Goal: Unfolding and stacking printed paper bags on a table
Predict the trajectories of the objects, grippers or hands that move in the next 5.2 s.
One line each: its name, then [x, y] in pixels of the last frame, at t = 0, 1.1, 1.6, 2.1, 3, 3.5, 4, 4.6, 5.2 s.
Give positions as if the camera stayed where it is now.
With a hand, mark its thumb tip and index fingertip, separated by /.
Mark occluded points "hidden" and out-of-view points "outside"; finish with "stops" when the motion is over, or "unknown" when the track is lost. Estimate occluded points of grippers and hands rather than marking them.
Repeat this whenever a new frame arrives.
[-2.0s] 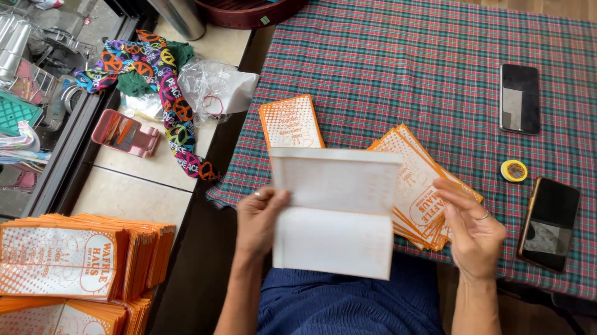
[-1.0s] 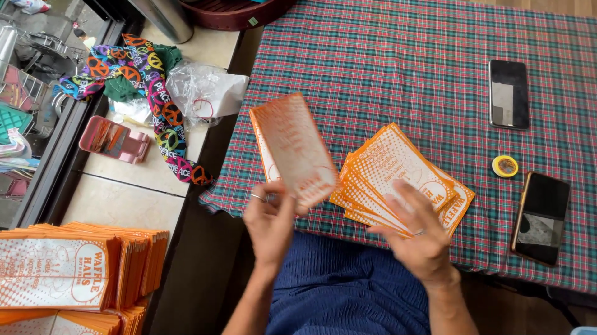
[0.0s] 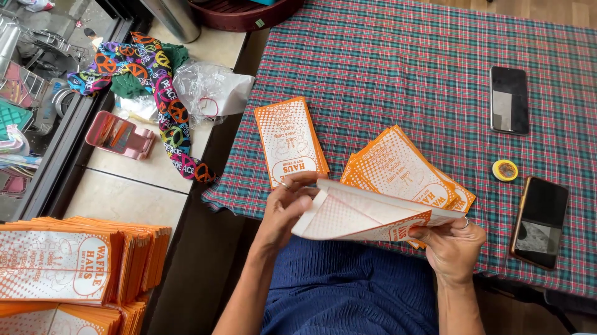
orange and white printed paper bag: hidden [427, 213] [422, 184] [422, 184] hidden hidden hidden hidden hidden
orange and white printed paper bag: hidden hidden [353, 222] [416, 223] hidden hidden hidden hidden hidden
orange and white printed paper bag: [368, 212] [317, 205] [351, 221] [324, 211] [403, 192] [388, 176] stops
orange and white printed paper bag: [288, 141] [288, 141] [288, 141] [288, 141] [288, 141] [279, 146] [342, 206] [356, 240] [362, 226]
left hand: [310, 201]/[318, 178] [278, 189]/[280, 200] [306, 201]/[303, 212] [296, 195]/[294, 208] [271, 177]/[269, 174] [264, 175]/[261, 178] [296, 203]/[295, 200] [320, 218]/[322, 218] [320, 208]/[323, 211]
right hand: [411, 232]/[425, 212] [469, 203]/[488, 195] [434, 215]/[429, 200] [458, 208]/[476, 196] [462, 202]/[475, 196] [441, 204]/[427, 199] [390, 217]/[391, 211] [409, 226]/[419, 214] [408, 221]/[419, 214]

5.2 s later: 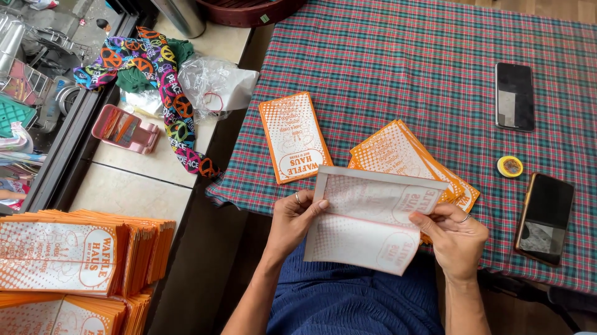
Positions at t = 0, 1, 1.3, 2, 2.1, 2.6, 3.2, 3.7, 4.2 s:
orange and white printed paper bag: [368, 219] [292, 193] [334, 198] [424, 167] [421, 148] [421, 148] hidden hidden hidden
orange and white printed paper bag: hidden [446, 197] [515, 272] [464, 231] [437, 220] [414, 205] [414, 179] hidden hidden
orange and white printed paper bag: hidden hidden hidden hidden hidden [372, 189] [329, 188] [453, 165] [417, 152]
orange and white printed paper bag: [294, 138] [294, 138] [294, 138] [294, 138] [294, 138] [294, 138] [294, 138] [294, 138] [312, 112]
left hand: [325, 202]/[328, 206] [245, 184]/[249, 186] [285, 181]/[283, 174] [397, 159]/[408, 142] [403, 184]/[412, 173] [342, 181]/[348, 184] [277, 173]/[275, 187] [285, 159]/[280, 157] [267, 161]/[264, 165]
right hand: [413, 216]/[424, 209] [497, 203]/[511, 203] [588, 237]/[591, 231] [518, 225]/[526, 214] [490, 211]/[504, 207] [464, 192]/[475, 185] [466, 194]/[445, 197] [477, 196]/[492, 185] [455, 194]/[441, 188]

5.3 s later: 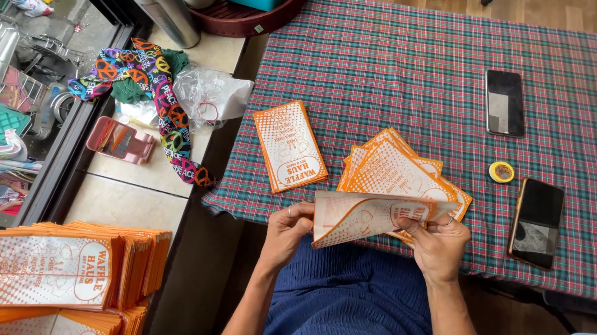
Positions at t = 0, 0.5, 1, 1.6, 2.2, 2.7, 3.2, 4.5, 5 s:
orange and white printed paper bag: [373, 216] [360, 233] [323, 223] [308, 204] [351, 218] [264, 192] [313, 217] [395, 191] [403, 186]
orange and white printed paper bag: hidden [360, 234] [392, 227] [437, 224] [373, 225] [402, 190] [392, 152] hidden hidden
orange and white printed paper bag: hidden hidden hidden hidden hidden [271, 197] [382, 216] hidden hidden
orange and white printed paper bag: [290, 146] [290, 146] [290, 146] [290, 146] [290, 146] [290, 146] [290, 146] [290, 146] [323, 175]
left hand: [314, 219]/[321, 212] [316, 210]/[314, 222] [294, 204]/[296, 204] [264, 195]/[265, 198] [317, 210]/[310, 211] [222, 204]/[213, 200] [308, 210]/[299, 211] [274, 171]/[263, 166] [327, 214]/[316, 216]
right hand: [399, 221]/[412, 208] [403, 231]/[410, 216] [437, 209]/[440, 204] [473, 212]/[480, 196] [429, 212]/[431, 194] [453, 202]/[441, 205] [427, 206]/[434, 202] [450, 205]/[428, 203] [358, 218]/[351, 207]

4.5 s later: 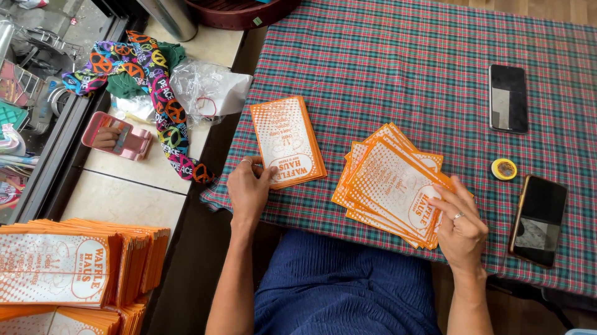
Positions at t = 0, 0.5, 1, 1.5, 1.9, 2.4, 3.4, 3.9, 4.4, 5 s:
orange and white printed paper bag: [286, 140] [324, 173] [319, 174] [319, 184] [319, 231] [348, 224] [290, 200] [354, 231] [357, 234] [297, 209]
orange and white printed paper bag: hidden hidden hidden hidden hidden [350, 222] [403, 188] [408, 164] [408, 164] hidden
orange and white printed paper bag: hidden hidden hidden hidden hidden hidden [293, 201] [355, 230] [361, 231] [410, 172]
left hand: [274, 168]/[263, 162] [328, 212]/[317, 214] [304, 194]/[300, 189] [260, 180]/[250, 159] [299, 199]/[300, 197] [306, 198]/[305, 198] [247, 190]/[249, 194] [310, 204]/[308, 204] [311, 202]/[312, 204] [250, 193]/[251, 195]
right hand: [453, 203]/[430, 200] [360, 216]/[352, 205] [337, 218]/[339, 196] [351, 214]/[361, 210] [360, 232]/[367, 222] [396, 210]/[401, 202] [406, 215]/[410, 203] [399, 218]/[409, 210] [412, 212]/[418, 195] [454, 203]/[431, 201]

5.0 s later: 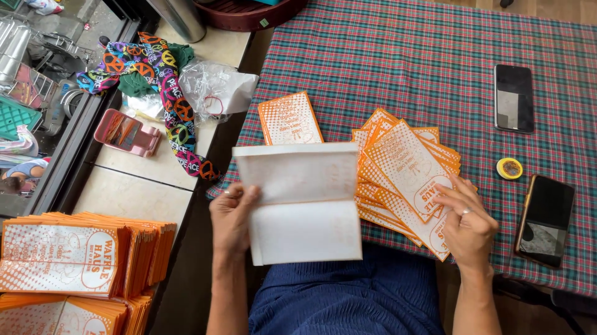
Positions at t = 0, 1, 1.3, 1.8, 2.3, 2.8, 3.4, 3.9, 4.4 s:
orange and white printed paper bag: [300, 202] [414, 170] [411, 163] [411, 163] [411, 163] [411, 163] hidden hidden hidden
orange and white printed paper bag: [290, 121] [276, 136] [302, 143] [323, 199] [359, 229] [355, 223] [307, 197] [366, 219] [283, 187]
orange and white printed paper bag: hidden hidden hidden hidden [361, 230] [383, 222] [414, 161] [414, 161] hidden
orange and white printed paper bag: hidden hidden hidden hidden hidden hidden [308, 199] [369, 220] [423, 181]
left hand: [255, 189]/[256, 191] [260, 160]/[252, 160] [280, 176]/[276, 173] [255, 181]/[255, 177] [313, 196]/[315, 200] [303, 192]/[308, 190] [258, 184]/[259, 185] [316, 195]/[319, 200] [239, 181]/[243, 187]
right hand: [457, 201]/[435, 199] [460, 201]/[441, 189] [379, 200]/[376, 192] [380, 195]/[377, 193] [408, 206]/[418, 201] [429, 199]/[439, 196] [462, 204]/[443, 209] [416, 217]/[427, 206] [479, 196]/[484, 195]

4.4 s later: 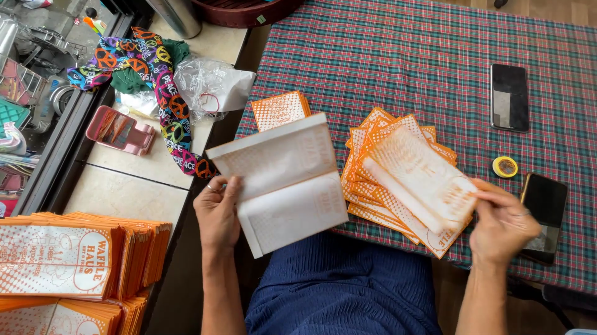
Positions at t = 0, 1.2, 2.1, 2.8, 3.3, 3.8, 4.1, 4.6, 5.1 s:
orange and white printed paper bag: [283, 183] [414, 166] [404, 155] [404, 155] [404, 155] hidden hidden hidden hidden
orange and white printed paper bag: [279, 110] [278, 136] [345, 187] [355, 227] [317, 208] [334, 212] [363, 215] [283, 184] [373, 220]
orange and white printed paper bag: hidden hidden hidden [358, 226] [411, 214] [414, 170] [414, 170] hidden hidden
orange and white printed paper bag: hidden hidden hidden hidden hidden [338, 212] [373, 216] [418, 184] hidden
left hand: [237, 178]/[240, 184] [261, 163]/[256, 161] [271, 180]/[292, 168] [315, 196]/[315, 195] [284, 188]/[285, 194] [287, 189]/[288, 194] [318, 197]/[319, 200] [240, 181]/[241, 189] [316, 190]/[320, 193]
right hand: [475, 193]/[480, 192] [468, 206]/[444, 181] [396, 213]/[402, 205] [405, 214]/[414, 203] [454, 196]/[466, 192] [436, 201]/[434, 188] [413, 210]/[424, 201] [473, 189]/[466, 188] [411, 208]/[419, 198]

